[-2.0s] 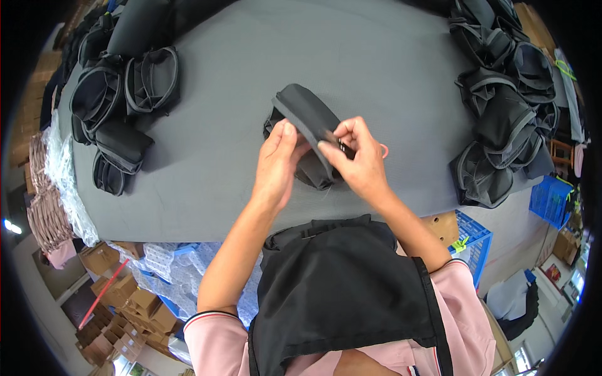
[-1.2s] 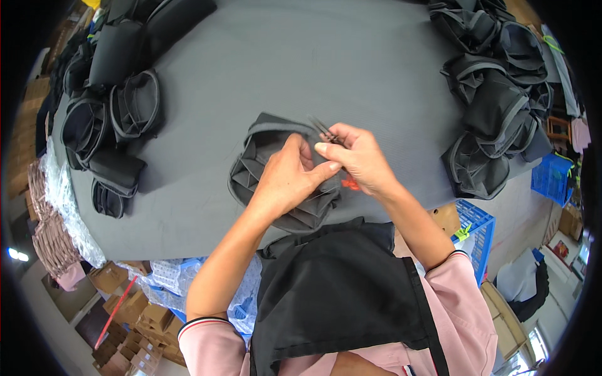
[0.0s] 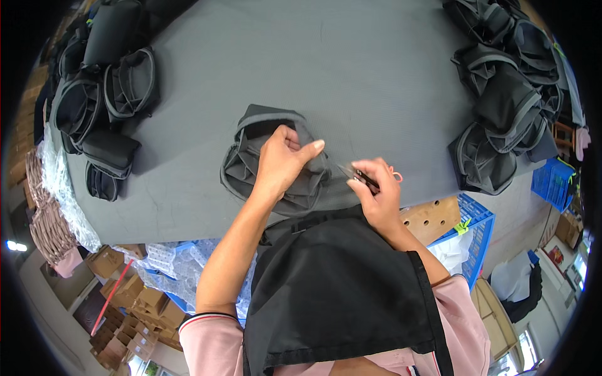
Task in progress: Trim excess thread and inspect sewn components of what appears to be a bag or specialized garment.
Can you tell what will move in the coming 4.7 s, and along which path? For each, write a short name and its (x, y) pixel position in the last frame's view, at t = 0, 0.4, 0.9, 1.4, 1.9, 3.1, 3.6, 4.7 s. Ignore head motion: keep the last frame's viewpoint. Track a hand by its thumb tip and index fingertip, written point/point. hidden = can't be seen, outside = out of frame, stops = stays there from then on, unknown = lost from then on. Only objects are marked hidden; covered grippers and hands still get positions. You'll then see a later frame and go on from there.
black zip pouch with grey trim: (273, 162) (265, 159) (266, 157) (270, 160) (270, 160) (268, 175) (267, 178) (289, 198)
black thread snips with orange loop: (362, 178) (332, 147) (339, 142) (341, 157) (332, 152) (337, 133) (318, 152) (341, 181)
left hand: (317, 144)/(301, 143) (321, 182)/(289, 161) (301, 155)/(289, 151) (302, 144)/(291, 145) (305, 145)/(294, 145) (320, 181)/(295, 176) (320, 184)/(297, 177) (324, 194)/(294, 190)
right hand: (343, 179)/(349, 167) (315, 149)/(323, 150) (319, 148)/(323, 148) (331, 159)/(334, 148) (342, 159)/(331, 148) (323, 144)/(331, 132) (307, 161)/(311, 145) (333, 190)/(334, 173)

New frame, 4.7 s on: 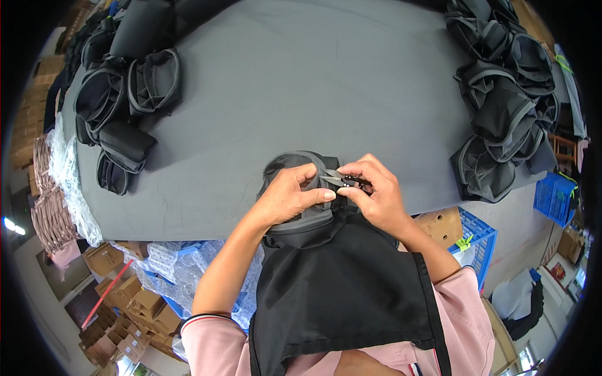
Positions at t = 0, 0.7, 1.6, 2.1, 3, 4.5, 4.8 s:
black zip pouch with grey trim: (301, 197) (301, 200) (298, 201) (297, 201) (297, 200) (296, 143) (80, 80)
black thread snips with orange loop: (350, 182) (354, 185) (352, 187) (355, 185) (352, 202) (371, 185) (389, 175)
left hand: (334, 194)/(306, 191) (336, 200)/(307, 193) (343, 204)/(317, 195) (344, 205)/(323, 193) (317, 178)/(308, 183) (206, 144)/(229, 137) (45, 129)/(51, 112)
right hand: (342, 191)/(344, 174) (348, 189)/(353, 174) (353, 193)/(357, 179) (349, 189)/(351, 177) (349, 209)/(349, 193) (362, 186)/(359, 178) (374, 172)/(368, 173)

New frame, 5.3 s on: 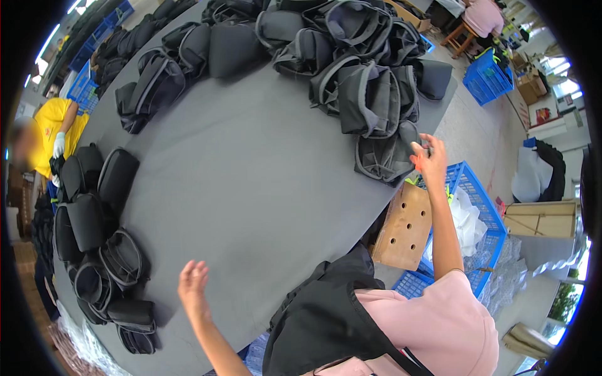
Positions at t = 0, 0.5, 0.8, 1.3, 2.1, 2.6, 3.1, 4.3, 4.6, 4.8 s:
black zip pouch with grey trim: (386, 156) (319, 223) (242, 265) (231, 275) (229, 296) (225, 297) (220, 296) (222, 287) (247, 296) (243, 296)
black thread snips with orange loop: (425, 149) (357, 188) (285, 243) (273, 238) (271, 261) (254, 261) (258, 272) (258, 264) (278, 271) (272, 264)
left hand: (195, 272)/(190, 263) (321, 258)/(318, 231) (246, 264)/(250, 250) (280, 279)/(257, 267) (253, 279)/(257, 294) (256, 285)/(258, 291) (240, 284)/(247, 288) (254, 301)/(226, 289) (277, 308)/(273, 304) (272, 305)/(274, 300)
right hand: (412, 144)/(419, 137) (350, 203)/(347, 188) (279, 260)/(277, 246) (262, 254)/(265, 248) (270, 272)/(266, 256) (248, 274)/(251, 274) (259, 276)/(252, 267) (254, 276)/(250, 270) (281, 282)/(275, 278) (275, 282)/(267, 272)

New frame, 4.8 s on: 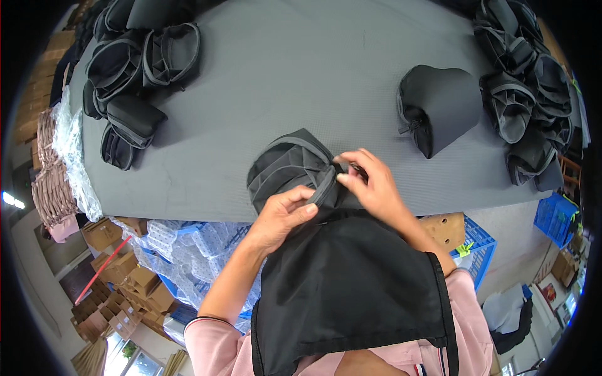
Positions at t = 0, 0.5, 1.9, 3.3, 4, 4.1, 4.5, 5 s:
black zip pouch with grey trim: (295, 176) (299, 174) (300, 190) (299, 147) stops
black thread snips with orange loop: (354, 169) (349, 197) (356, 202) (353, 141) (370, 161) (366, 159) (367, 161) (361, 156)
left hand: (321, 211)/(324, 206) (329, 207)/(327, 194) (322, 208)/(311, 230) (342, 162)/(329, 154) (342, 128)/(330, 130) stops
right hand: (341, 189)/(341, 173) (353, 202)/(352, 189) (359, 208)/(360, 195) (338, 138)/(347, 138) (366, 163)/(371, 150) (362, 164)/(366, 151) stops

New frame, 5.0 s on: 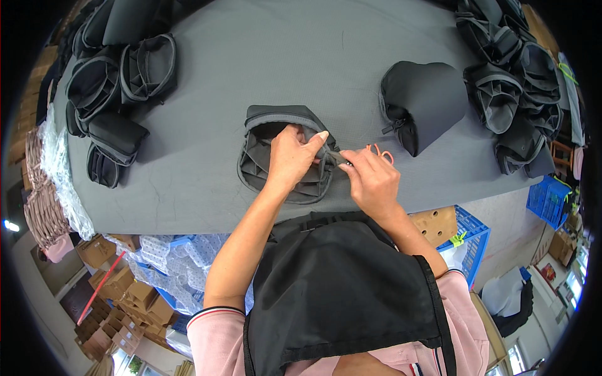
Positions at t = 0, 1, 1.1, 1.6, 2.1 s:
black zip pouch with grey trim: (286, 153) (282, 132) stops
black thread snips with orange loop: (344, 160) (347, 129) (354, 127) (351, 141) (355, 142)
right hand: (346, 166)/(349, 154) (331, 136)/(333, 134) (335, 138)/(335, 133) (352, 147)/(353, 132) (355, 148)/(353, 134)

